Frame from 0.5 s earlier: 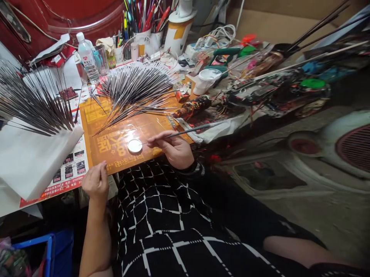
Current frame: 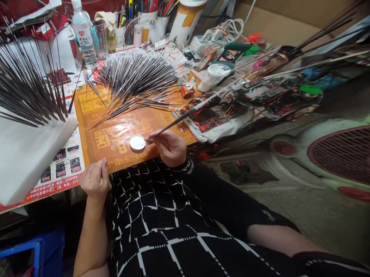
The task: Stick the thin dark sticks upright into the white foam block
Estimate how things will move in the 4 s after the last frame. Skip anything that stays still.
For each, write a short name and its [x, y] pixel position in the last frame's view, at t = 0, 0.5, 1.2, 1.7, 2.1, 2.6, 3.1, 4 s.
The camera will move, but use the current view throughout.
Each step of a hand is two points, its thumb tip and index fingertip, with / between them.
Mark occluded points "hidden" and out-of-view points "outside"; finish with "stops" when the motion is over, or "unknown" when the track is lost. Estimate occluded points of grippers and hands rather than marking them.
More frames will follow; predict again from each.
thin dark stick with a pale tip: [182, 118] [172, 117] [160, 113] [163, 114] [165, 113] [167, 112] [170, 112] [171, 111]
right hand: [152, 139]/[150, 135] [147, 141]/[145, 138] [141, 142]/[142, 143] [141, 143]/[143, 144] [142, 142]/[144, 143] [143, 141]/[142, 141] [145, 140]/[142, 139] [144, 140]/[145, 140]

